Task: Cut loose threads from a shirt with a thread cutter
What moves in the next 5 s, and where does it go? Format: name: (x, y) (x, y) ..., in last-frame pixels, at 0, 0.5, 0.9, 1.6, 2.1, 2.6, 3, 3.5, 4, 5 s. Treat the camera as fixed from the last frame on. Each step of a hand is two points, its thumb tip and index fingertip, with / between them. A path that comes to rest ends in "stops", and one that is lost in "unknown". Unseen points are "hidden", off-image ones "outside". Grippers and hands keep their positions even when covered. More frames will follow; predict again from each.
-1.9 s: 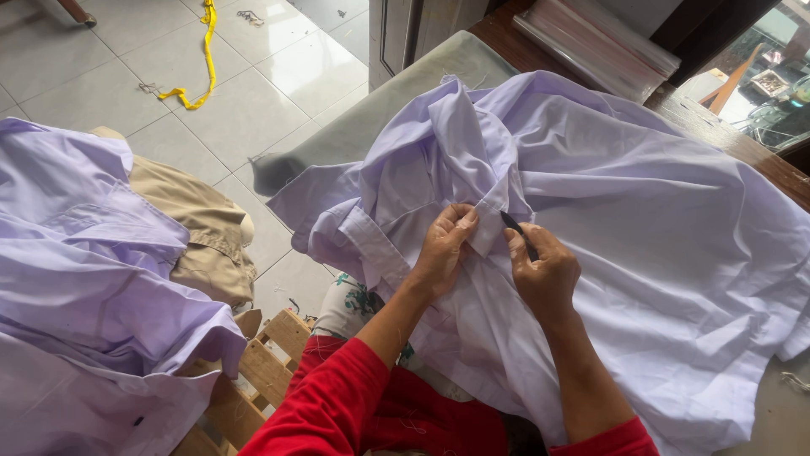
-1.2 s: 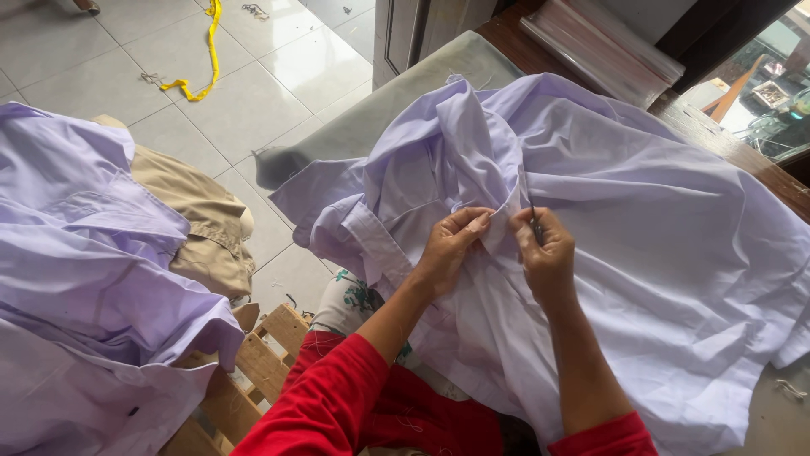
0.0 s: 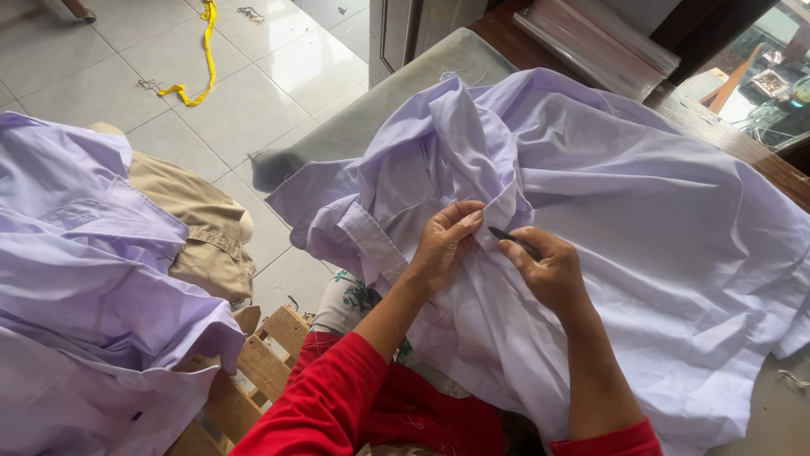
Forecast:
lavender shirt: (557, 238) (565, 246) (574, 247) (574, 251) (564, 243) (562, 243) (562, 240) (559, 238) (563, 241) (569, 248)
black thread cutter: (513, 241) (557, 222) (553, 229) (560, 225) (531, 233) (532, 236) (521, 233) (536, 232) (523, 219) (560, 223)
left hand: (483, 216)/(485, 205) (410, 198)/(417, 179) (478, 230)/(492, 214) (508, 226)/(500, 212) (506, 235)/(504, 220) (500, 232)/(503, 215) (504, 237)/(506, 221) (504, 236)/(507, 222) (498, 246)/(510, 228) (430, 190)/(448, 201)
right hand: (504, 239)/(510, 234) (531, 232)/(536, 235) (523, 242)/(531, 243) (531, 230)/(535, 217) (516, 234)/(515, 235) (518, 242)/(525, 230) (510, 235)/(516, 228) (516, 238)/(520, 232) (510, 222)/(509, 223) (533, 223)/(529, 224)

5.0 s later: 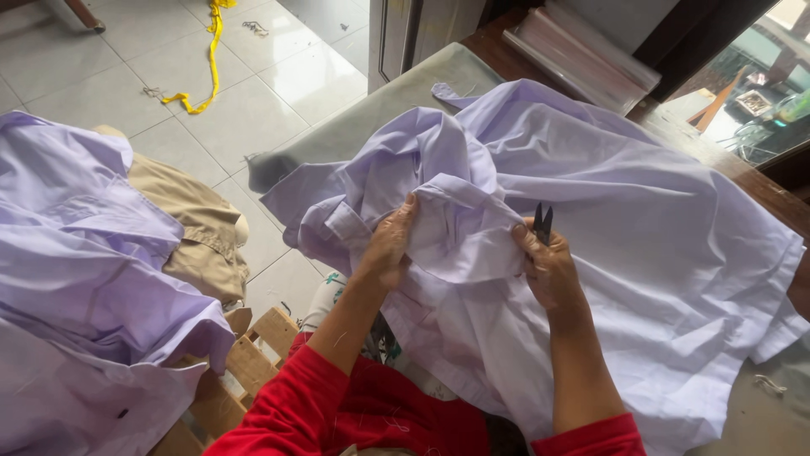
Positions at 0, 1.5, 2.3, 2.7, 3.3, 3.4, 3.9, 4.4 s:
black thread cutter: (542, 225) (530, 218) (557, 200) (514, 193) (528, 216) (524, 213) (511, 208) (507, 195)
left hand: (417, 191)/(434, 203) (460, 221)/(462, 203) (460, 228)/(461, 206) (470, 220)/(466, 198) (459, 210)/(454, 202) (460, 211)/(454, 202) (465, 216)/(458, 204) (471, 210)/(454, 196)
right hand: (516, 226)/(513, 226) (511, 212)/(506, 209) (524, 199)/(523, 197) (500, 188)/(501, 192) (517, 217)/(514, 217) (512, 219)/(523, 216) (502, 207)/(510, 211) (497, 195)/(498, 192)

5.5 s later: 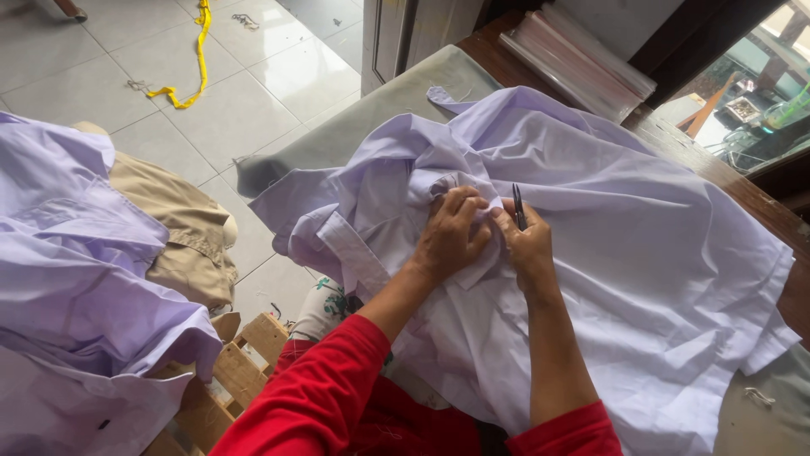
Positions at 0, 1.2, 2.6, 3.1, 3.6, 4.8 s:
black thread cutter: (519, 209) (525, 213) (521, 235) (525, 246) (538, 257) (519, 281)
left hand: (489, 222)/(485, 210) (491, 231)/(490, 211) (492, 228)/(485, 220) (480, 293)/(465, 313) (496, 250)/(489, 244) (491, 269)/(489, 251)
right hand: (492, 208)/(495, 208) (498, 222)/(502, 219) (507, 236)/(507, 251) (500, 254)/(513, 269) (515, 257)/(515, 274) (507, 284)/(507, 280)

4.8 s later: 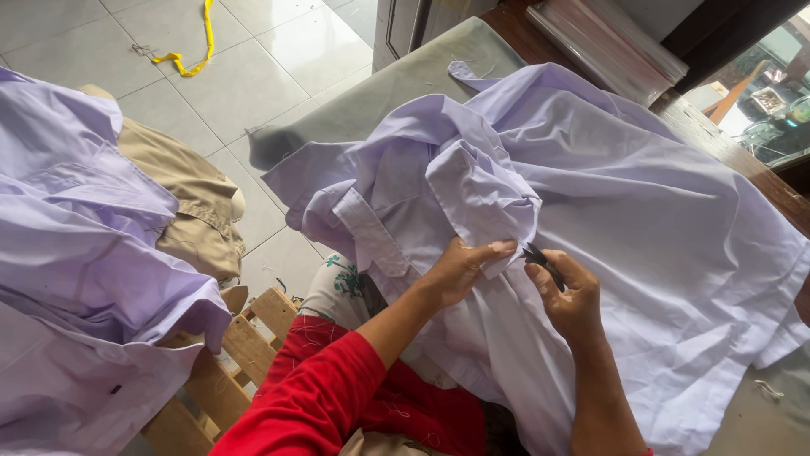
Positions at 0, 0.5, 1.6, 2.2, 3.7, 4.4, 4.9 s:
right hand: (529, 265)/(529, 261) (534, 268)/(536, 269) (539, 278)/(547, 271) (542, 277)/(550, 267) (539, 271)/(544, 270) (540, 269)/(544, 267) (534, 270)/(538, 270)

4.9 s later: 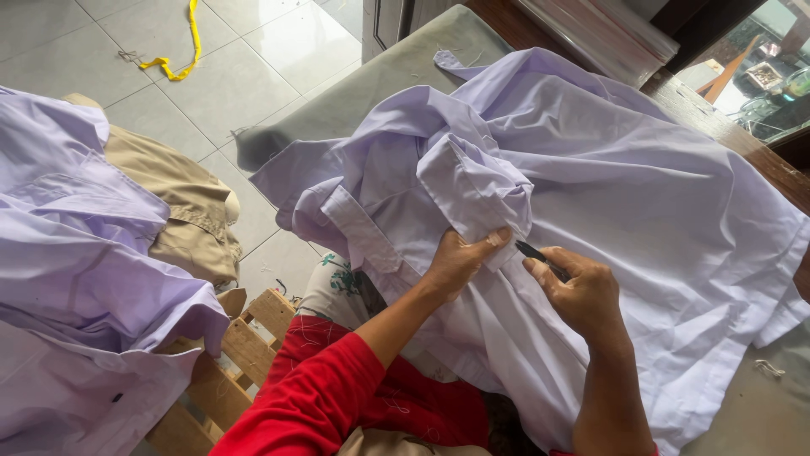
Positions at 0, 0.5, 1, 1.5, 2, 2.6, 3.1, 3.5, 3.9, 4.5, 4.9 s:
lavender shirt: (544, 222) (546, 219) (539, 219) (540, 220) (543, 220) (550, 228) (553, 226) (547, 223) (555, 232) stops
black thread cutter: (537, 257) (545, 247) (555, 255) (558, 255) (564, 248) (568, 237) (645, 237) (690, 254) (628, 345) (641, 355) (670, 395)
left hand: (512, 231)/(503, 211) (512, 243)/(510, 221) (511, 245)/(509, 226) (509, 247)/(513, 237) (507, 244)/(514, 238) (518, 252)/(520, 248) (499, 269)/(490, 260) (533, 322)/(510, 347) (528, 304)/(535, 317) (528, 321)/(522, 348) (528, 295)/(522, 279)
right hand: (528, 261)/(531, 260) (519, 244)/(526, 234) (525, 252)/(533, 243) (531, 246)/(536, 236) (533, 250)/(534, 242) (548, 234)/(546, 242) (614, 247)/(612, 236) (646, 259)/(640, 237) (613, 330)/(594, 327) (590, 347)/(618, 335) (632, 375)/(683, 365)

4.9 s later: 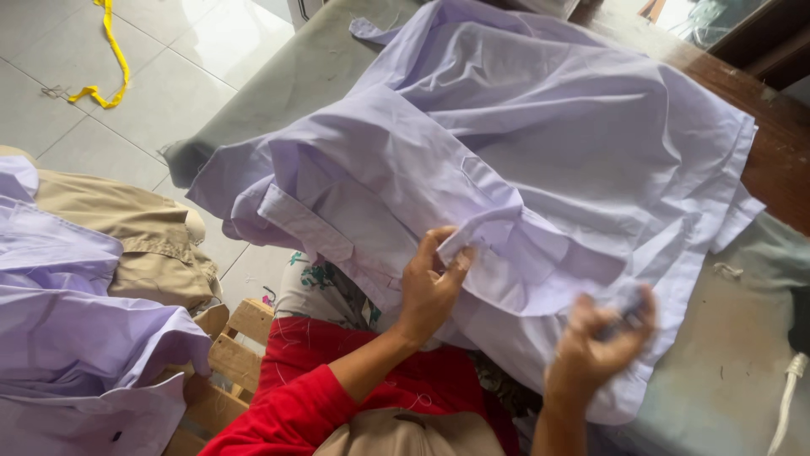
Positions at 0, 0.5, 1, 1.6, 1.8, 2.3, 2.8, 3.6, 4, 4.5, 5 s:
lavender shirt: (491, 187) (486, 190) (494, 182) (491, 182) (491, 182) (489, 187) (479, 183) (478, 176) (487, 187) stops
black thread cutter: (620, 318) (525, 181) (524, 202) (529, 209) (529, 208) (525, 262) (645, 317) (639, 192) (529, 194) (545, 212) (555, 204)
left hand: (472, 253)/(466, 238) (489, 191)/(497, 189) (494, 194)/(504, 184) (494, 196)/(504, 190) (494, 195)/(503, 191) (501, 200)/(505, 195) (477, 175)/(478, 162) (454, 201)/(461, 167) (453, 204)/(460, 168) (476, 201)/(482, 168) (504, 184)/(515, 166)
right hand: (584, 307)/(628, 287) (528, 187)/(512, 195) (517, 205)/(515, 211) (518, 206)/(522, 205) (520, 206)/(523, 208) (503, 264)/(541, 223) (615, 300)/(612, 316) (611, 204)/(609, 211) (513, 210)/(515, 203) (529, 228)/(540, 207) (521, 208)/(530, 192)

